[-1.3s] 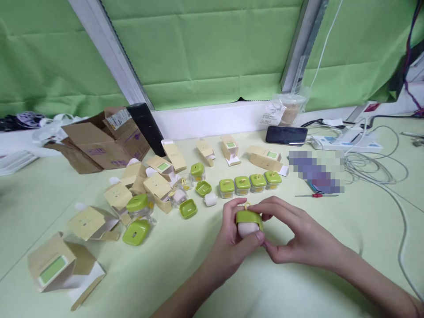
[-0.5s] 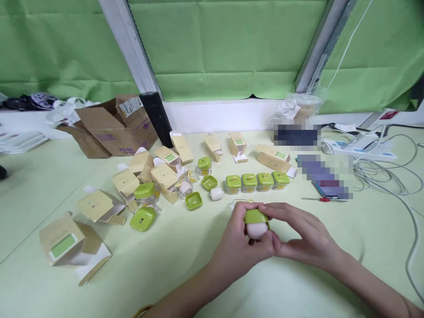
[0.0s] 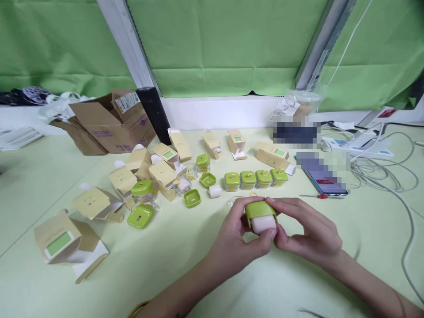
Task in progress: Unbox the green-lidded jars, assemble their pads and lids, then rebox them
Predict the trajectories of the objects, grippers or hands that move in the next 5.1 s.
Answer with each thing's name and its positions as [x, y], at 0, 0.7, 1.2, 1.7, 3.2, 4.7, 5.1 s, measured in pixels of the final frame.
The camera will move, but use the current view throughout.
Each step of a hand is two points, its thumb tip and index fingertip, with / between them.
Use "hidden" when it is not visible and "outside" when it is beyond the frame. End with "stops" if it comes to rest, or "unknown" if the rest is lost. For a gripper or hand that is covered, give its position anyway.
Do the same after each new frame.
green jar lid with yellow loop: [260, 210] [265, 212] [261, 204] [266, 202] [265, 213] [294, 173] [294, 173]
clear square jar: [234, 203] [234, 203] [249, 220] [246, 227] [254, 219] [292, 180] [292, 180]
green jar lid: [203, 159] [203, 159] [203, 159] [203, 159] [203, 159] [252, 189] [274, 202]
clear square jar: [203, 168] [203, 168] [203, 168] [203, 168] [203, 168] [241, 199] [247, 209]
left hand: [273, 234]/[265, 203] [271, 234]/[255, 191] [260, 237]/[250, 212] [248, 248]/[255, 216] [249, 243]/[249, 211] [258, 230]/[231, 189] [248, 222]/[246, 200]
right hand: [276, 222]/[269, 203] [267, 223]/[260, 189] [260, 214]/[256, 191] [263, 211]/[259, 190] [273, 227]/[260, 200] [250, 202]/[245, 179] [273, 214]/[263, 191]

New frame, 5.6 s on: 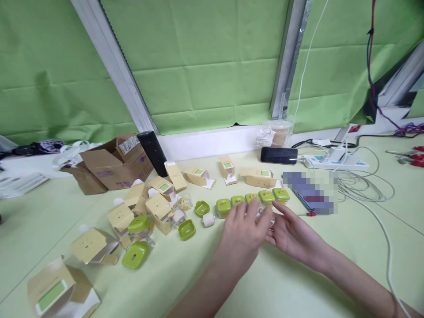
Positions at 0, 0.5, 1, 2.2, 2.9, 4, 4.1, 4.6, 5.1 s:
green jar lid: [254, 229] [249, 232] [244, 234] [257, 232] [263, 244] stops
clear square jar: [257, 215] [261, 206] [224, 242] [222, 238] stops
pale pink roller pad: [256, 231] [272, 227] [265, 226] [257, 220] stops
small yellow loop handle: hidden [275, 234] hidden [273, 209] [264, 238] [270, 242] [271, 243] hidden hidden
left hand: [253, 225]/[269, 210] [250, 216]/[266, 200] [229, 255]/[226, 226] [246, 229]/[257, 228] [254, 232]/[266, 242] [268, 246]/[270, 248] [268, 245]/[270, 248] [260, 245]/[261, 249] [254, 254]/[256, 252]
right hand: [270, 204]/[252, 209] [271, 209]/[260, 213] [262, 227]/[255, 215] [273, 202]/[262, 201] [263, 240]/[261, 241] [270, 241]/[270, 252] [270, 242]/[270, 254] [268, 242]/[274, 251] [268, 249]/[270, 251]

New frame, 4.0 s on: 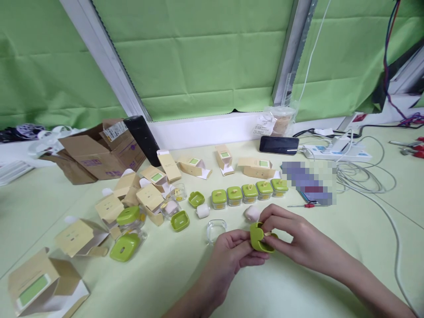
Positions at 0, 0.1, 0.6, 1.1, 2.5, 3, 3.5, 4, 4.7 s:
green jar lid: [260, 238] [261, 239] [261, 238] [260, 241] [277, 243] [242, 218] [246, 227] [237, 226] [243, 224]
pale pink roller pad: [252, 213] [252, 213] [252, 213] [252, 213] [252, 213] [255, 217] [258, 222] [247, 227] [246, 232]
left hand: [263, 241]/[265, 242] [264, 240]/[266, 242] [255, 240]/[256, 244] [249, 249]/[251, 246] [253, 242]/[260, 250] [237, 221]/[239, 204] [243, 224]/[244, 217] [254, 235]/[246, 215] [244, 231]/[245, 220]
right hand: [266, 235]/[265, 247] [266, 237]/[266, 249] [264, 236]/[271, 247] [264, 245]/[266, 247] [272, 263]/[278, 212] [262, 219]/[247, 207] [259, 230]/[255, 209] [253, 239]/[238, 217] [256, 244]/[250, 210]

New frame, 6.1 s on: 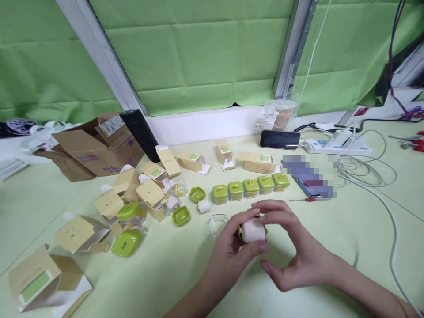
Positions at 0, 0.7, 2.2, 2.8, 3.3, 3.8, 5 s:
green jar lid: [244, 230] [259, 227] [257, 217] [252, 217] [241, 233] [240, 232] [222, 170]
clear square jar: [218, 225] [218, 225] [218, 225] [235, 235] [236, 245] [236, 244] [222, 179]
pale pink roller pad: [253, 231] [273, 239] [262, 230] [247, 228] hidden hidden hidden
small yellow loop handle: hidden hidden hidden [255, 207] [240, 226] [238, 227] hidden
left hand: [270, 247]/[255, 218] [258, 252]/[259, 222] [259, 247]/[251, 209] [238, 251]/[235, 221] [242, 255]/[238, 229] [244, 256]/[239, 229] [190, 202]/[192, 200]
right hand: [264, 252]/[259, 224] [267, 250]/[262, 232] [266, 234]/[253, 202] [254, 233]/[246, 207] [247, 248]/[234, 229] [244, 249]/[236, 231] [224, 175]/[221, 167]

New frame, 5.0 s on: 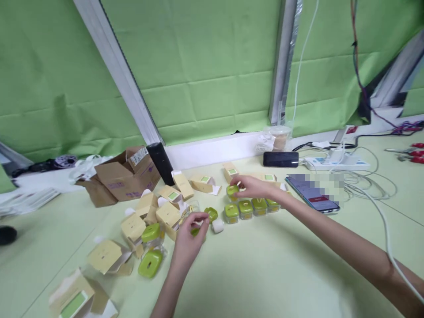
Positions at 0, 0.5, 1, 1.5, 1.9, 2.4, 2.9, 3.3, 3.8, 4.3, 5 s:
green jar lid: [195, 231] [201, 236] [207, 242] [198, 239] [203, 241] [209, 242] [232, 217] [247, 233] [253, 236] stops
clear square jar: [193, 208] [193, 207] [234, 234] [257, 249] stops
small yellow loop handle: [192, 208] [209, 219] [232, 233] [257, 250] [257, 248] [259, 236] [261, 221] [253, 222] hidden hidden hidden
left hand: [209, 219]/[209, 218] [206, 243]/[214, 230] [210, 247]/[216, 228] [225, 239]/[231, 229] [223, 247]/[222, 223] [213, 247]/[213, 234] [229, 212]/[231, 209] [238, 223]/[249, 219] [248, 231]/[254, 233] stops
right hand: [234, 194]/[232, 187] [196, 207]/[193, 201] [245, 243]/[230, 224] [262, 247]/[256, 252] [258, 250]/[258, 253] [255, 239]/[258, 244] [262, 224]/[260, 217] [259, 231]/[253, 223] [257, 241]/[250, 236] [261, 241]/[254, 238] [262, 238]/[255, 236]

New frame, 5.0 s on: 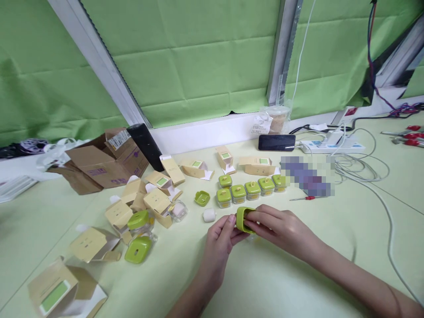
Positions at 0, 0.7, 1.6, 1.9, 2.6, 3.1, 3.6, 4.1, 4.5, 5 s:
green jar lid: [244, 220] [244, 228] [253, 225] [197, 199] [230, 216] [237, 224] [240, 235] [242, 234] [246, 230] [246, 236]
small yellow loop handle: hidden [248, 227] [209, 205] [197, 198] hidden hidden hidden hidden hidden hidden
white roller pad: [209, 216] [209, 216] [209, 216] [218, 217] [244, 223] [244, 233] [247, 238] [249, 231] [256, 241] [259, 242]
left hand: [236, 215]/[244, 221] [250, 230]/[253, 226] [230, 222]/[243, 210] [190, 196]/[203, 191] [224, 209]/[233, 205] [239, 219]/[248, 219] [245, 227]/[257, 229] [246, 226]/[254, 221] [262, 254]/[259, 228] [264, 258]/[262, 230]
right hand: [252, 224]/[246, 221] [260, 236]/[245, 219] [245, 241]/[240, 209] [218, 203]/[214, 196] [249, 229]/[247, 208] [253, 240]/[241, 225] [255, 243]/[239, 230] [256, 239]/[239, 226] [254, 252]/[244, 234] [259, 255]/[246, 240]

